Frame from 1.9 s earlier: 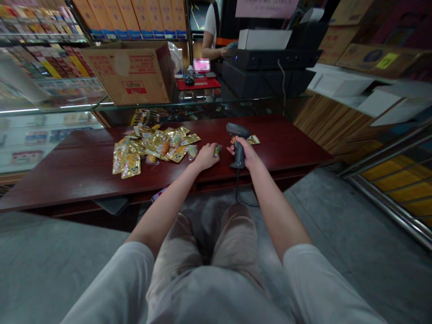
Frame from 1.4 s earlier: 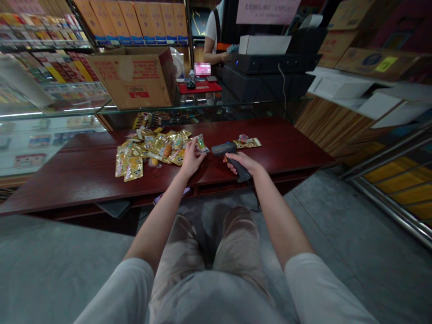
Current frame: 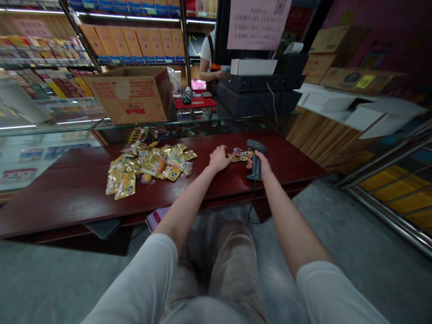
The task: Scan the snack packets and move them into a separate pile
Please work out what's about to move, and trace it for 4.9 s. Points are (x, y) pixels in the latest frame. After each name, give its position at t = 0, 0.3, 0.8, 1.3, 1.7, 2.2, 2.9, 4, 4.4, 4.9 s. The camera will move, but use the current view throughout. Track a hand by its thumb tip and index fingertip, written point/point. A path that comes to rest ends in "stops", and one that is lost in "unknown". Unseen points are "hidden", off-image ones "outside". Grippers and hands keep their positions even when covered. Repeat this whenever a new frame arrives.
black handheld barcode scanner: (257, 157) (257, 155) (257, 156) (255, 156) (210, 170) (208, 174) (209, 175) (241, 160) (261, 160) (263, 158)
red snack in clear wrapper: (237, 151) (238, 153) (226, 154) (177, 155) (164, 163) (172, 166) (172, 164) (159, 159) stops
left hand: (233, 156)/(227, 148) (243, 159)/(239, 150) (221, 155)/(222, 155) (171, 152)/(170, 155) (159, 163)/(155, 162) (166, 164)/(168, 157) (165, 165)/(164, 169) (170, 167)/(166, 161) (216, 158)/(213, 152) (231, 165)/(225, 156)
right hand: (253, 147)/(251, 156) (254, 146)/(251, 156) (254, 146)/(251, 155) (248, 149)/(248, 156) (206, 164)/(206, 170) (200, 170)/(201, 177) (201, 170)/(202, 177) (233, 154)/(232, 160) (256, 152)/(253, 159) (259, 151)/(256, 158)

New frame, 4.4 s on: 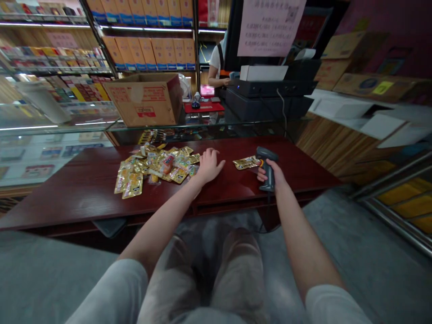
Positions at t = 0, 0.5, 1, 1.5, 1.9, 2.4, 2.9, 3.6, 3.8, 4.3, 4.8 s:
black handheld barcode scanner: (268, 166) (270, 164) (231, 175) (210, 177) (210, 178) (216, 175) (196, 174) (162, 184) (163, 182) (164, 186) (163, 186)
green snack in clear wrapper: (193, 170) (193, 170) (193, 170) (193, 170) (193, 170) (193, 170) (193, 170) (193, 170) (193, 174) (190, 181) (184, 191)
gold foil snack packet: (246, 163) (239, 159) (185, 173) (180, 174) (180, 174) (175, 161) hidden hidden hidden hidden hidden
yellow snack in clear wrapper: hidden hidden hidden hidden hidden hidden hidden hidden hidden (186, 172) (197, 170)
left hand: (222, 162)/(219, 156) (237, 170)/(231, 161) (186, 180)/(186, 165) (181, 182)/(178, 169) (181, 182)/(178, 167) (179, 160)/(174, 150) (197, 184)/(197, 176) (157, 176)/(170, 186) (157, 176)/(171, 186) (160, 181)/(171, 190) (157, 183)/(169, 190)
right hand: (263, 157)/(260, 165) (267, 157)/(263, 163) (226, 167)/(223, 174) (202, 171)/(203, 178) (201, 171)/(204, 178) (209, 164)/(209, 174) (197, 178)/(201, 175) (189, 173)/(194, 166) (190, 177)/(194, 170) (195, 169)/(197, 170) (196, 170)/(203, 162)

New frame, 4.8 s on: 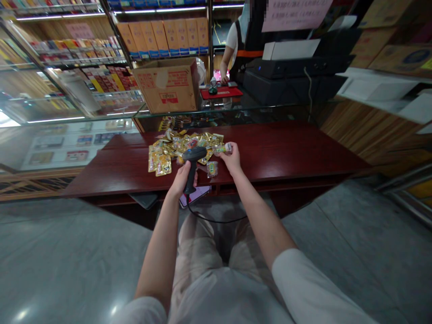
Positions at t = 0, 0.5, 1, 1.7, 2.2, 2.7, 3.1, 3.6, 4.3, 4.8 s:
green snack in clear wrapper: (213, 168) (213, 168) (213, 168) (213, 168) (213, 167) (222, 160) (224, 160) (236, 151) (277, 147) (277, 147)
yellow snack in clear wrapper: (223, 149) (216, 152) (217, 152) (279, 146) (289, 145) stops
left hand: (190, 160)/(197, 169) (192, 161)/(198, 171) (192, 162)/(197, 170) (189, 159)/(194, 166) (187, 149)/(194, 163) (190, 151)/(197, 167) (196, 153)/(202, 167) (188, 149)/(196, 165) (183, 149)/(193, 165) (183, 150)/(194, 165)
right hand: (219, 152)/(225, 145) (216, 157)/(214, 150) (217, 156)/(213, 151) (281, 146)/(278, 145) (209, 172)/(217, 165) (219, 167)/(223, 160) (220, 167)/(224, 160) (237, 156)/(239, 145) (224, 146)/(229, 142) (220, 148)/(222, 147)

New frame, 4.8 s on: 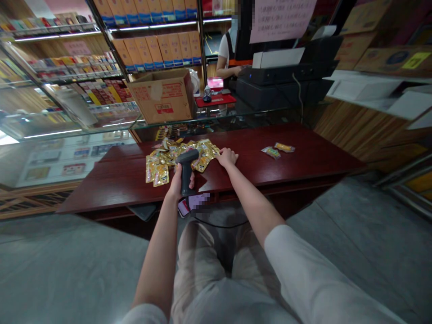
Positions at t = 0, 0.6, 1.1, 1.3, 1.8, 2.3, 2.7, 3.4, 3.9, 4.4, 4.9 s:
gold foil snack packet: (213, 150) (211, 151) (208, 151) (206, 151) (258, 142) (259, 148) stops
gold foil snack packet: hidden hidden hidden hidden (211, 150) (211, 150) (210, 155) (217, 141) (209, 147) (221, 143) (264, 145)
right hand: (217, 155)/(219, 154) (211, 157)/(210, 151) unknown

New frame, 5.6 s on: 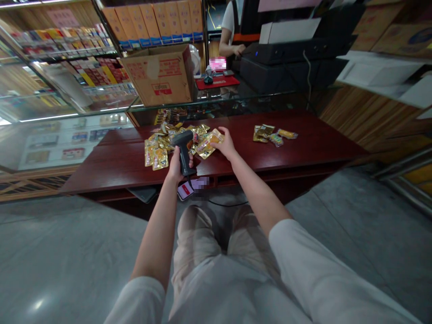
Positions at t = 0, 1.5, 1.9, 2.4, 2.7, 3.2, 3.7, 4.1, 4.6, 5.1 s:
gold foil snack packet: (210, 143) (210, 142) (233, 128) (277, 125) stops
small yellow-green snack packet: hidden hidden (207, 136) (207, 136) (207, 136) (207, 135) (204, 136) (205, 138) (234, 131) (245, 125)
left hand: (176, 141)/(188, 153) (188, 145)/(194, 157) (179, 142)/(189, 157) (181, 143)/(190, 155) (178, 143)/(188, 157) (179, 143)/(188, 155) (181, 143)/(189, 159) (182, 143)/(189, 158) (179, 142)/(189, 155) (175, 142)/(186, 155)
right hand: (210, 143)/(215, 133) (208, 149)/(209, 134) (234, 135)/(236, 126) (236, 136)/(238, 128) (208, 138)/(216, 134) (211, 140)/(214, 139) (204, 139)/(209, 139) (206, 140)/(208, 141) (239, 131)/(245, 124) (201, 149)/(196, 138)

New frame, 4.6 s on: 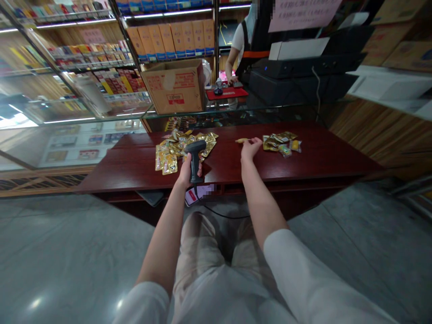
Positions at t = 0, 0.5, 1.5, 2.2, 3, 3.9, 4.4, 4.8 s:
red snack in clear wrapper: hidden hidden (221, 147) (217, 144) (263, 141) stops
small yellow-green snack packet: (242, 140) (254, 135) stops
orange snack in clear wrapper: hidden hidden hidden hidden hidden (207, 159) (209, 162) (216, 153)
right hand: (247, 140)/(254, 134) (210, 157)/(205, 146) (223, 151)/(218, 144) (221, 149)/(219, 147) (230, 148)/(232, 140) (210, 154)/(210, 148) (209, 159)/(210, 157) (215, 153)/(218, 150)

